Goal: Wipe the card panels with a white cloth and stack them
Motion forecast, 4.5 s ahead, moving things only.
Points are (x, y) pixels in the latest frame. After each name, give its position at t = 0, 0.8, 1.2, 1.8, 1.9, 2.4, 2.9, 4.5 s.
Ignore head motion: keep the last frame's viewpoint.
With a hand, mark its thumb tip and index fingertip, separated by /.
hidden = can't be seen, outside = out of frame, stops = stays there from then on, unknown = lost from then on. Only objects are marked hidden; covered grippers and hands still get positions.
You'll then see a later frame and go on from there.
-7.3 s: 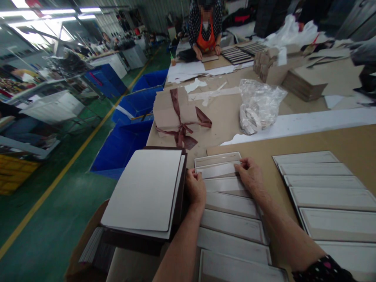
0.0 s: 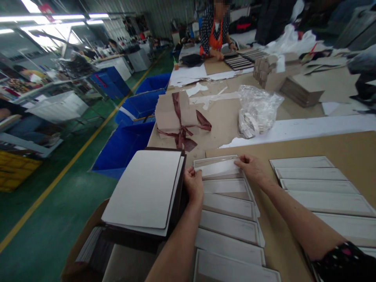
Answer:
left hand: (200, 170)/(195, 166) (197, 164)/(193, 160) (197, 164)/(193, 160) (196, 164)/(198, 161) (197, 167)/(198, 160) (197, 248)/(195, 230) (192, 245)/(190, 228) (193, 262)/(185, 246)
right hand: (236, 162)/(238, 162) (231, 159)/(233, 155) (231, 159)/(233, 156) (237, 157)/(237, 154) (243, 157)/(241, 152) (261, 245)/(258, 232) (256, 235)/(257, 226) (256, 248)/(258, 234)

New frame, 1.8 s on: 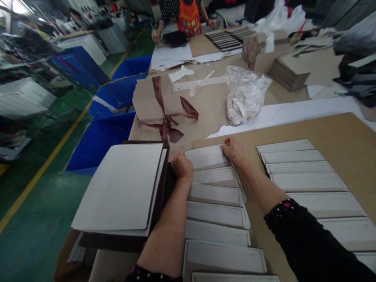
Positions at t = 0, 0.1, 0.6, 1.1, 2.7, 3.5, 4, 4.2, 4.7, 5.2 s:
white-edged card panel: (214, 195) (214, 195) (214, 195) (214, 195) (214, 195) (217, 221) (214, 226) (218, 228) (218, 230) (220, 231)
left hand: (182, 157)/(184, 153) (183, 159)/(184, 153) (186, 241)/(183, 224) (180, 238)/(178, 222) (181, 255)/(174, 240) (176, 225)/(179, 220) (172, 228)/(176, 228) (173, 227)/(178, 229) (175, 225)/(180, 231) (179, 223)/(182, 225)
right hand: (224, 146)/(224, 143) (230, 145)/(228, 141) (247, 230)/(244, 217) (242, 221)/(244, 211) (242, 234)/(244, 219) (253, 236)/(258, 219) unknown

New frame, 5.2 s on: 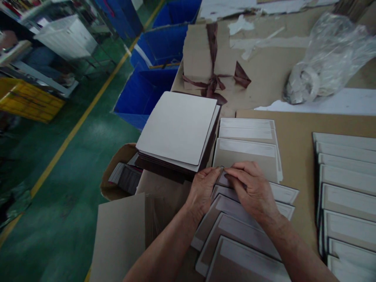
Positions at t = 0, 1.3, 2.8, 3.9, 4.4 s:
white-edged card panel: (258, 188) (254, 187) (242, 181) (241, 175) (241, 175)
left hand: (225, 169)/(223, 173) (226, 170)/(223, 173) (215, 171)/(216, 166) (228, 198)/(227, 202) outside
right hand: (231, 175)/(222, 172) (238, 168)/(234, 161) (299, 211)/(290, 205) outside outside

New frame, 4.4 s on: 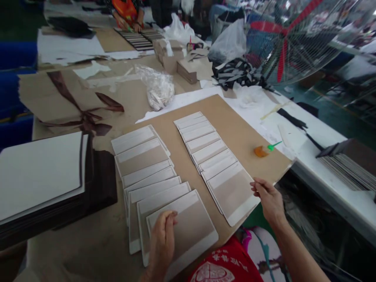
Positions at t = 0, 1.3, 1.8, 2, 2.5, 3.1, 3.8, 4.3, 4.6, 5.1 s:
brown-backed card panel: (233, 193) (248, 190) (242, 194) (243, 193) (242, 189) (264, 178) (229, 206) (247, 189) (238, 180) (237, 180)
brown-backed card panel: (220, 169) (220, 169) (220, 169) (220, 169) (220, 169) (220, 169) (220, 169) (220, 169) (225, 173) (231, 179)
left hand: (173, 216)/(177, 217) (227, 208)/(215, 199) (225, 211)/(217, 201) (226, 210)/(217, 201) (227, 209)/(219, 201) (252, 191)/(225, 185) (208, 221)/(195, 217) (224, 195)/(218, 192) (216, 188)/(211, 186) (215, 186)/(210, 184)

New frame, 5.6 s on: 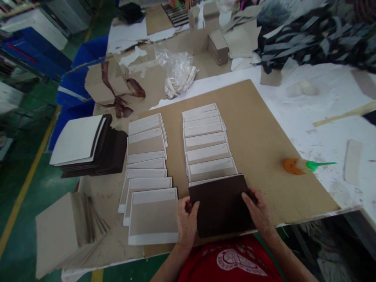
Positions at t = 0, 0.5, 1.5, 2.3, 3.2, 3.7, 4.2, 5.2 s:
brown-backed card panel: (222, 205) (223, 208) (267, 211) (274, 204) (282, 205) stops
brown-backed card panel: (221, 204) (225, 207) (275, 208) (279, 205) hidden hidden hidden hidden
brown-backed card panel: (213, 170) (213, 170) (213, 170) (213, 170) (215, 182) (191, 170) (197, 173) (286, 212)
left hand: (196, 201)/(192, 200) (198, 196)/(192, 193) (244, 193)/(230, 178) (216, 202)/(212, 189) (200, 200)/(190, 186) unknown
right hand: (244, 194)/(246, 189) (247, 194)/(248, 190) (290, 194)/(290, 191) (285, 189)/(285, 182) (231, 167)/(235, 167) (209, 183)/(207, 180) (212, 205)/(210, 183) (305, 200)/(304, 196)

